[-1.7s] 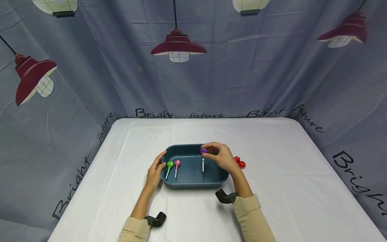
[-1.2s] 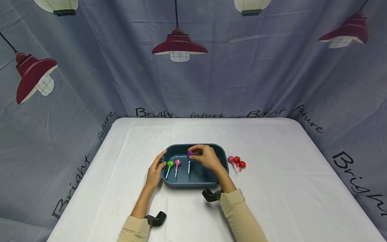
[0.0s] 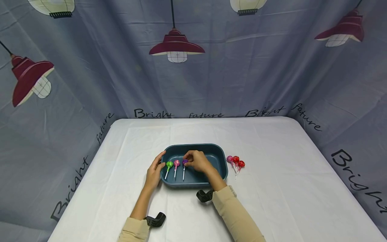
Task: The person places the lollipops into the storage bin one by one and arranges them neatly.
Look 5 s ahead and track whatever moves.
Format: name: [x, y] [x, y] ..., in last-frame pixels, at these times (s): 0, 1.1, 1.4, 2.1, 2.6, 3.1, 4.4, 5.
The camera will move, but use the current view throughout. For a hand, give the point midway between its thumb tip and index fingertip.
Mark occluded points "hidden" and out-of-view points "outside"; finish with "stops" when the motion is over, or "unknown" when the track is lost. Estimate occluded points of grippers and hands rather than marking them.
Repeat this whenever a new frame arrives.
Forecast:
right hand: [189, 162] [187, 164] [187, 164] [189, 163] [191, 163] [205, 157] [251, 152] [249, 161]

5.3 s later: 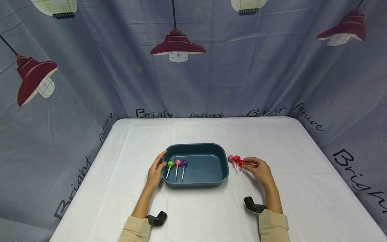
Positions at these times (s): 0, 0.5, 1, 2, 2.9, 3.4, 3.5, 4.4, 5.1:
red lollipop: [242, 164] [242, 164] [242, 165] [245, 166] [241, 158] [235, 156] [234, 156] [222, 156] [214, 157]
right hand: [249, 162] [247, 162] [247, 164] [249, 165] [245, 156] [239, 155] [238, 154] [226, 154] [218, 156]

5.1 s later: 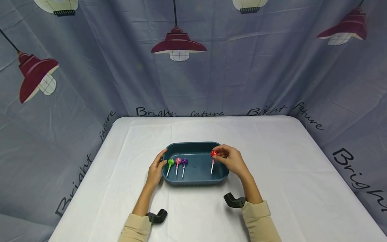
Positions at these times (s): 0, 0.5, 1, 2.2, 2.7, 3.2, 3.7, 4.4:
red lollipop: [214, 156] [208, 156] [194, 155] [193, 162] stops
right hand: [218, 154] [212, 154] [199, 153] [196, 160] [197, 160] [196, 160] [197, 159] [207, 155]

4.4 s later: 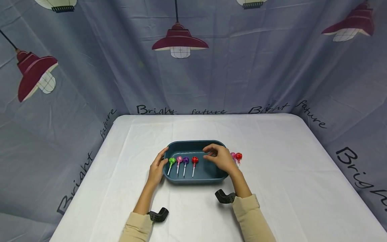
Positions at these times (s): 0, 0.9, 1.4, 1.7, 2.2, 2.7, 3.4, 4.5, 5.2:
red lollipop: [239, 157] [239, 157] [239, 157] [239, 157] [240, 157] [243, 159] [246, 153] [226, 148] [216, 152]
right hand: [209, 153] [244, 147] [244, 153] [244, 154] [245, 155] [248, 155] [250, 150] [230, 145] [220, 150]

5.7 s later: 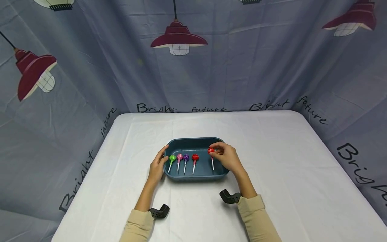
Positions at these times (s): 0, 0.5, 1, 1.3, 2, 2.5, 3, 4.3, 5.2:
red lollipop: [211, 153] [209, 154] [208, 154] [207, 154] [204, 153] [202, 155] [202, 157] stops
right hand: [214, 150] [213, 152] [212, 152] [210, 152] [207, 150] [206, 152] [206, 154] stops

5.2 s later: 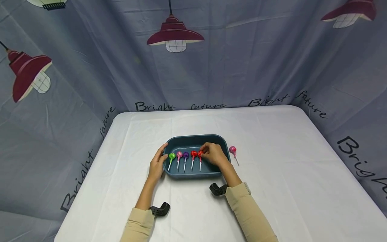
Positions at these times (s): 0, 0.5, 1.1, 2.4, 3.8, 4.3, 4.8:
dark pink lollipop: [233, 151] [233, 151] [233, 151] [233, 151] [234, 150] [234, 144] [225, 144]
right hand: [205, 153] [207, 151] [227, 140] [239, 147] [239, 149] [237, 142] [229, 142]

